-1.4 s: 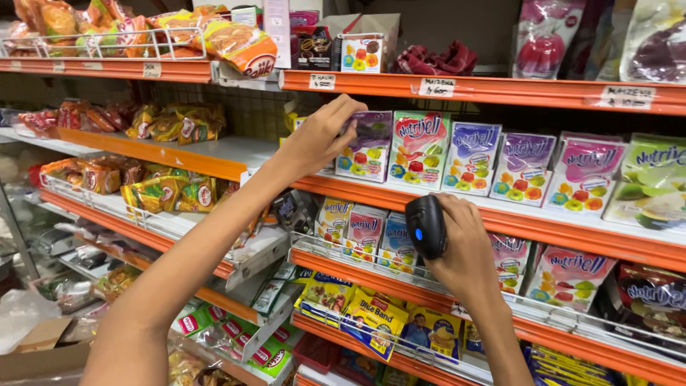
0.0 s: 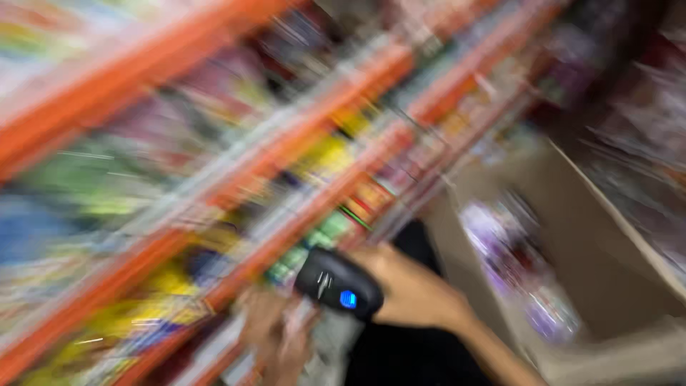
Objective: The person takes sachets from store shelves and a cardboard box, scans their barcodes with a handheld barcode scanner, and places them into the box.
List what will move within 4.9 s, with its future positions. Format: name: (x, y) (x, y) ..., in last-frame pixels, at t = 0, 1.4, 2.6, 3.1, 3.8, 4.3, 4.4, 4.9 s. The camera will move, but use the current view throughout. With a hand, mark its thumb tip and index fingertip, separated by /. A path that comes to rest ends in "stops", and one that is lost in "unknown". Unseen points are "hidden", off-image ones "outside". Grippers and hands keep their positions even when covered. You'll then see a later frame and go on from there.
black handheld barcode scanner: (339, 283) (563, 313) (633, 367) (596, 379) (623, 377) (581, 355) (579, 355) (583, 295)
purple Nutrijell sachet: hidden (495, 249) (603, 296) (585, 295) (536, 304) (519, 332) (514, 331) (503, 257)
left hand: (301, 312)/(295, 295) (499, 264)/(501, 259) (594, 273)/(578, 278) (576, 283)/(554, 287) (527, 311)/(506, 304) (524, 296)/(503, 292) (519, 302)/(496, 298) (490, 297)/(497, 296)
right hand: (339, 314)/(319, 274) (540, 310)/(553, 313) (629, 382)/(657, 368) outside/(595, 364) (564, 354)/(614, 316) (536, 346)/(552, 356) (531, 345)/(549, 353) (524, 287)/(540, 290)

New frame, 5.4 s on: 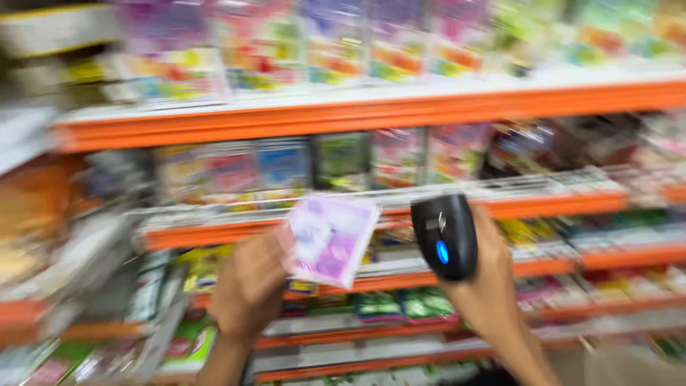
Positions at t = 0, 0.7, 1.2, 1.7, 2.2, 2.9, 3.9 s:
black handheld barcode scanner: (444, 236) (279, 73) (276, 82) (290, 91) (343, 166) outside outside
purple Nutrijell sachet: (328, 240) outside outside outside outside hidden hidden
left hand: (285, 263)/(296, 253) outside outside outside (318, 213)/(314, 200) outside outside
right hand: (443, 264)/(445, 217) (288, 99)/(288, 40) (290, 110)/(286, 58) (299, 121)/(298, 64) (373, 187)/(365, 125) outside outside

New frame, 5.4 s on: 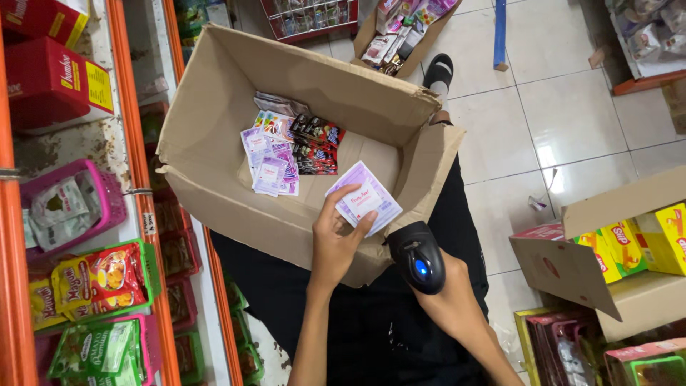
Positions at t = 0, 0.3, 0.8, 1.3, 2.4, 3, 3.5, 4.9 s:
black handheld barcode scanner: (417, 257) (450, 239) (461, 238) (429, 241) (443, 235) (443, 229) (415, 249) (411, 255)
dark purple Nutrijell sachet: (363, 198) (370, 215) (393, 264) (378, 273) (354, 232) (383, 284) (378, 286) (385, 308)
left hand: (375, 215)/(360, 184) (380, 236)/(372, 208) (405, 271)/(403, 228) (377, 282)/(359, 216) (331, 217)/(321, 203) (360, 242)/(361, 235) (366, 248)/(369, 226) (373, 273)/(364, 243)
right hand: (408, 269)/(412, 257) (423, 246)/(435, 236) (413, 258)/(424, 227) (402, 266)/(405, 241) (409, 241)/(408, 240) (411, 238)/(404, 236) (385, 278)/(392, 258) (379, 286)/(387, 274)

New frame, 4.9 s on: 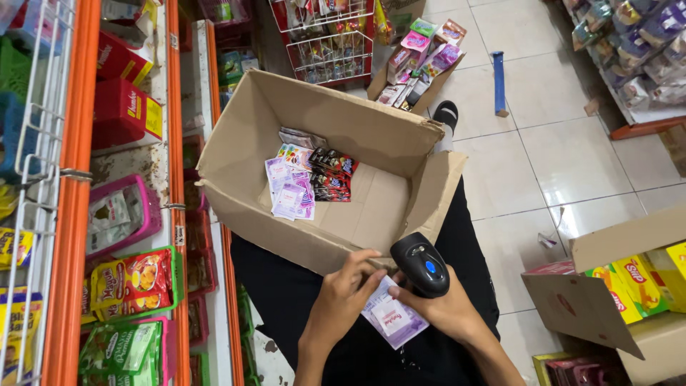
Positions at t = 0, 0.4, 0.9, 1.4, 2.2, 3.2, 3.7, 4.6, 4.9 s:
black handheld barcode scanner: (420, 265) (408, 255) (298, 235) outside hidden hidden outside (269, 206) (281, 194)
dark purple Nutrijell sachet: (396, 313) (365, 289) (222, 313) hidden hidden hidden hidden hidden hidden
left hand: (384, 278)/(376, 250) (351, 274)/(336, 259) (264, 373)/(228, 357) unknown
right hand: (390, 293)/(398, 283) (378, 288)/(387, 275) (273, 295)/(292, 276) outside unknown

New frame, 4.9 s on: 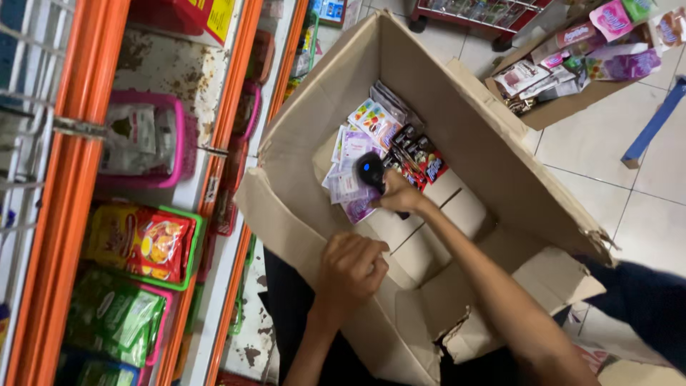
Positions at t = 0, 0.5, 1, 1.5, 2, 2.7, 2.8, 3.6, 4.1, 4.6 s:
black handheld barcode scanner: (371, 172) (579, 316) (535, 344) outside outside outside outside (448, 366) outside hidden
pink-purple Nutrijell sachet: (361, 204) (453, 322) (455, 334) (475, 331) (444, 320) (425, 339) (393, 344) outside outside hidden
pink-purple Nutrijell sachet: hidden (389, 241) (390, 223) (386, 204) stops
left hand: (379, 254)/(382, 251) (413, 318)/(394, 259) (425, 347)/(408, 292) (435, 350)/(448, 303) (420, 309)/(434, 288) (396, 319)/(418, 315) (364, 317)/(373, 306) outside/(325, 383) unknown
right hand: (372, 206)/(369, 187) (490, 331)/(525, 321) (486, 340)/(500, 339) (502, 377)/(520, 364) outside outside outside (386, 385)/(397, 368) outside unknown

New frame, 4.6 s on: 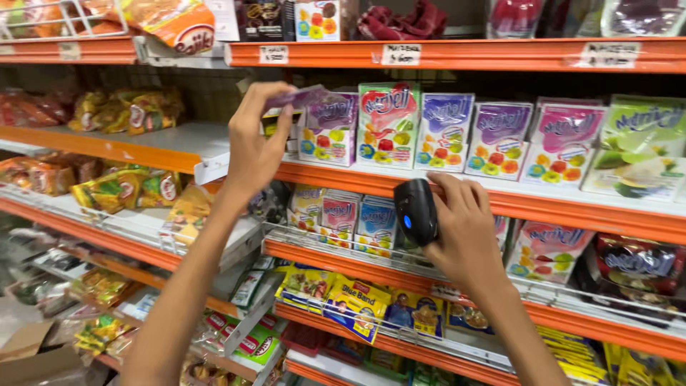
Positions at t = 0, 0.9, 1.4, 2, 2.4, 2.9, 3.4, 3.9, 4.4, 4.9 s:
black handheld barcode scanner: (416, 211) (423, 206) (417, 203) (424, 208) (422, 213) outside hidden outside hidden hidden
pink-purple Nutrijell sachet: (293, 99) (321, 109) (329, 112) (342, 116) (343, 124) hidden hidden hidden hidden hidden
left hand: (288, 108)/(287, 91) (317, 109)/(318, 101) (342, 121)/(337, 119) (358, 141)/(348, 125) (355, 153)/(344, 133) outside outside outside unknown
right hand: (427, 231)/(427, 189) (428, 221)/(433, 179) (422, 223)/(429, 178) (427, 224)/(433, 184) (435, 233)/(434, 190) outside unknown

